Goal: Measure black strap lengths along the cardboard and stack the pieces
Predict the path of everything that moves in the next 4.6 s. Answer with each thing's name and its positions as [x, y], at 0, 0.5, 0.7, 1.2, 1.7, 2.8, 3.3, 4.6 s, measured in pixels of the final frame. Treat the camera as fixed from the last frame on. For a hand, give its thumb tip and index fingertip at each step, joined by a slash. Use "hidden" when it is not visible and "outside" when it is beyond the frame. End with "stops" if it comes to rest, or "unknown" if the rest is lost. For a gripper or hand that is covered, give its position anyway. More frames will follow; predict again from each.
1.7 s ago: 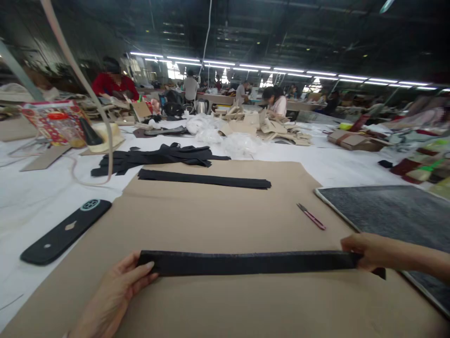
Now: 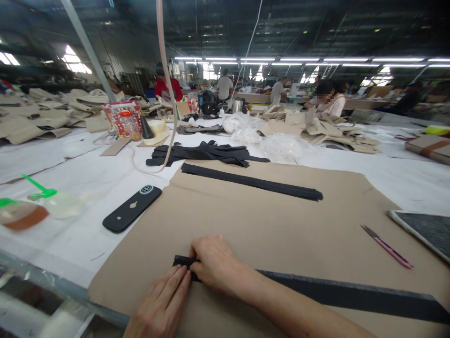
left hand: [175, 297]/[191, 276] [178, 295]/[180, 267] [177, 294]/[180, 266] [175, 293]/[178, 265] [171, 290]/[177, 264] [174, 282]/[186, 260] [181, 285]/[195, 262] [234, 288]/[252, 272]
right hand: [199, 263]/[193, 263] [192, 263]/[187, 261] [192, 261]/[185, 262] [193, 267]/[184, 267] [189, 268]/[182, 264] [204, 272]/[204, 270] [225, 278]/[225, 278] [278, 291]/[277, 293]

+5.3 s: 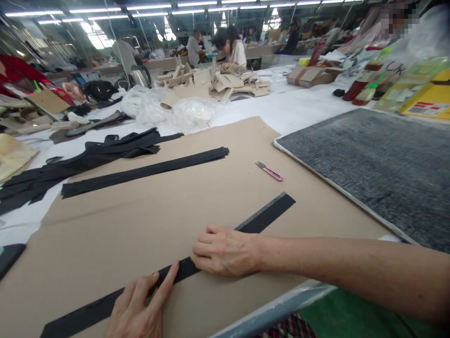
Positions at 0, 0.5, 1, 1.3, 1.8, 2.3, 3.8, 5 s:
black fabric strap: [200, 260] [206, 258] [226, 251] [235, 247] [243, 242] [256, 238] [280, 228] [214, 256]
right hand: [201, 263]/[205, 262] [230, 249]/[233, 250] [243, 243]/[244, 243] [252, 241]/[251, 240] [269, 233]/[267, 233] [285, 229]/[278, 227] [325, 214]/[315, 212] [270, 257]/[258, 230]

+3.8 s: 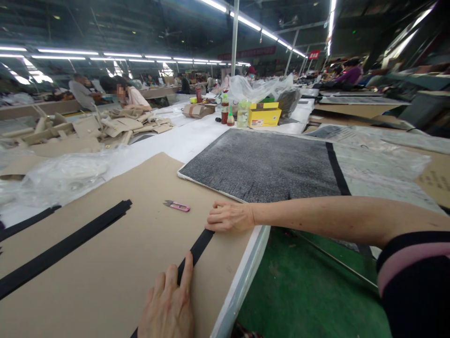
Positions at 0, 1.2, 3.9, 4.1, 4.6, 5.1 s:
black fabric strap: [184, 269] outside hidden hidden hidden hidden
black fabric strap: [337, 171] [337, 171] [337, 171] [337, 171] [350, 192] [350, 190]
left hand: [172, 288]/[189, 254] outside [280, 270]/[285, 250] [347, 261]/[377, 254] [345, 262]/[374, 259] [337, 263]/[371, 259]
right hand: [215, 229]/[212, 228] [183, 311]/[154, 295] [373, 240]/[357, 234] [387, 263]/[369, 250] [381, 259]/[383, 260] [384, 255]/[383, 259]

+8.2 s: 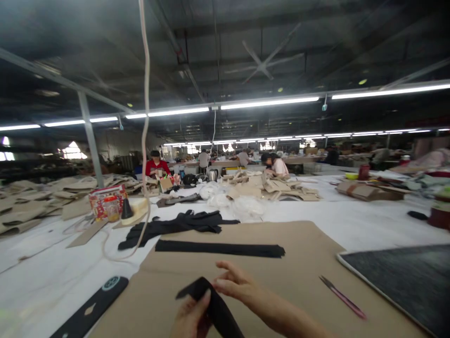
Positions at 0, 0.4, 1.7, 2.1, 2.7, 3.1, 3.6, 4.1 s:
black fabric strap: [229, 324] outside outside outside outside outside outside outside
left hand: [211, 287]/[213, 286] [180, 308]/[183, 295] outside outside outside outside outside outside
right hand: [217, 283]/[215, 265] outside unknown

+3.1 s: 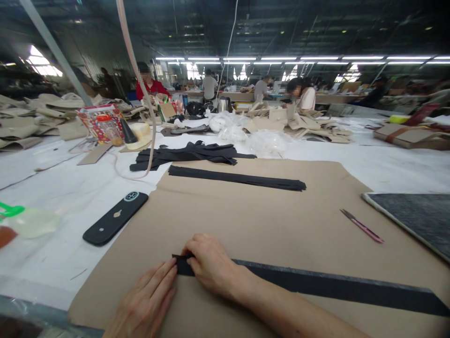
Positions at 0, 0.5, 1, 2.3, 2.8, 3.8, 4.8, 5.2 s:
left hand: [171, 294]/[180, 270] [171, 291]/[179, 267] [165, 292]/[177, 267] [171, 275]/[188, 258] [172, 274]/[199, 259] [195, 282]/[216, 268] [188, 302]/[211, 280] [191, 301]/[207, 280]
right hand: [191, 259]/[182, 259] [191, 262]/[182, 264] [189, 266]/[179, 264] [203, 269]/[205, 269] [220, 272]/[218, 271] [232, 269]/[231, 266] [206, 268]/[208, 260] [201, 259]/[204, 261]

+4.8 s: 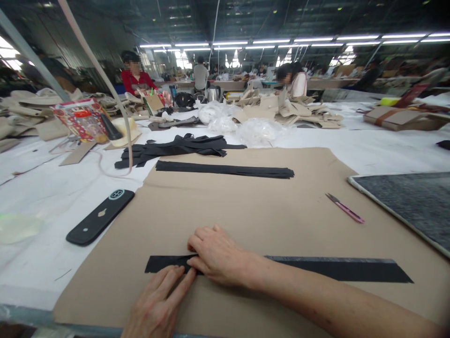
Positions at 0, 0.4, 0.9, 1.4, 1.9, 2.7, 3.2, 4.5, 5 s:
black fabric strap: [273, 265] [275, 266] [275, 266] [274, 266] [275, 266] [273, 266] [274, 268] [280, 274] [289, 274]
left hand: [172, 292]/[195, 269] [174, 291]/[191, 271] [155, 275]/[165, 258] [147, 278]/[171, 257] [148, 278]/[184, 257] [173, 280]/[198, 261] [173, 280]/[207, 263] [242, 281]/[267, 264] [250, 278]/[283, 268]
right hand: [189, 259]/[192, 251] [185, 251]/[189, 252] [193, 264]/[191, 258] [197, 264]/[201, 266] [205, 270]/[208, 270] [221, 273]/[223, 272] [240, 274]/[240, 274] [285, 278]/[284, 279] [308, 279]/[307, 279]

